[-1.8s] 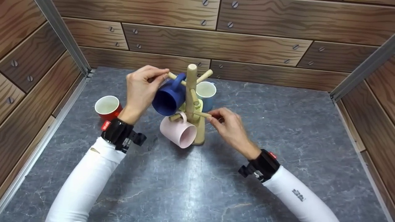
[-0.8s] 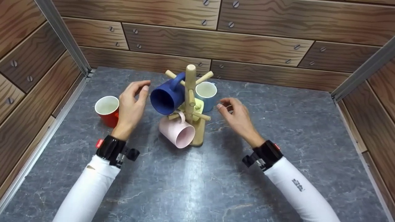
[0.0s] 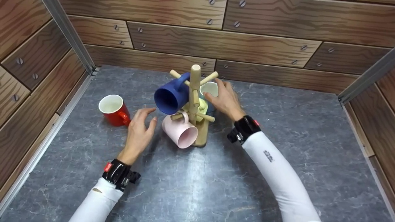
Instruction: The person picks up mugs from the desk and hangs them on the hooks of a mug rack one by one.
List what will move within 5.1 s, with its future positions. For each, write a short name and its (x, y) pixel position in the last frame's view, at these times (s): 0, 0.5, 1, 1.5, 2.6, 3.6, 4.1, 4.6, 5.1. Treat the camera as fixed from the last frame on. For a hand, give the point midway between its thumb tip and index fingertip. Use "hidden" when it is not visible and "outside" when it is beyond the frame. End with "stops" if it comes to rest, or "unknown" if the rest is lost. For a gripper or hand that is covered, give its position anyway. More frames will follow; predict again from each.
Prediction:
light blue mug: (209, 94) (208, 97) (212, 100) (226, 110) (231, 112) (246, 127) (242, 132) (231, 132) (223, 130)
left hand: (163, 116) (164, 122) (165, 123) (166, 124) (162, 127) (219, 143) (231, 138) (223, 137) (221, 138)
right hand: (216, 89) (209, 89) (215, 93) (227, 102) (241, 106) (260, 124) (257, 129) (245, 127) (231, 120)

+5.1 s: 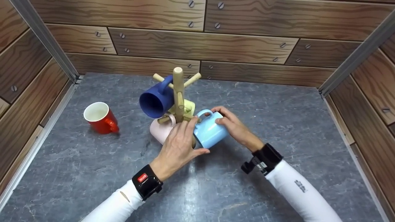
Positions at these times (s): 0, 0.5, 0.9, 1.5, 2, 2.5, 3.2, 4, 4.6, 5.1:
wooden mug rack: (179, 107) (179, 107) (179, 107) (179, 107) (179, 107) (179, 97) (188, 99) (203, 92) stops
light blue mug: (210, 129) (206, 129) (201, 129) (198, 130) (211, 122) stops
left hand: (209, 137) (203, 134) (198, 130) (192, 129) (194, 109) (193, 108) (192, 97) (208, 91) (185, 101) (148, 107)
right hand: (218, 119) (212, 120) (206, 120) (205, 118) (211, 82) (205, 80) (218, 81) (231, 74) (241, 89) (261, 98)

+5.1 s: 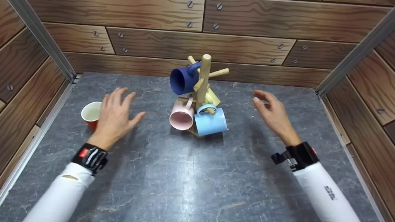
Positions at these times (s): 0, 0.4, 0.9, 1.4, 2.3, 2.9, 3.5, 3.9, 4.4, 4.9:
red mug with white interior: (93, 115) (93, 115) (104, 117) (105, 119) (118, 115) (149, 117) (174, 123) (186, 127) (190, 128) (191, 120)
left hand: (147, 107) (131, 114) (118, 121) (116, 118) (128, 110) (150, 106) (171, 110) (180, 113) (187, 114) (186, 110)
right hand: (259, 98) (262, 105) (262, 108) (260, 111) (254, 112) (246, 115) (230, 115) (213, 120) (204, 124) (208, 114)

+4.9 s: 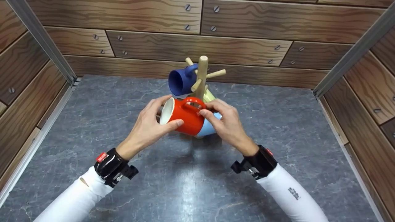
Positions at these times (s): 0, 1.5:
red mug with white interior: (183, 116) (187, 104)
left hand: (184, 111) (184, 100)
right hand: (206, 114) (209, 99)

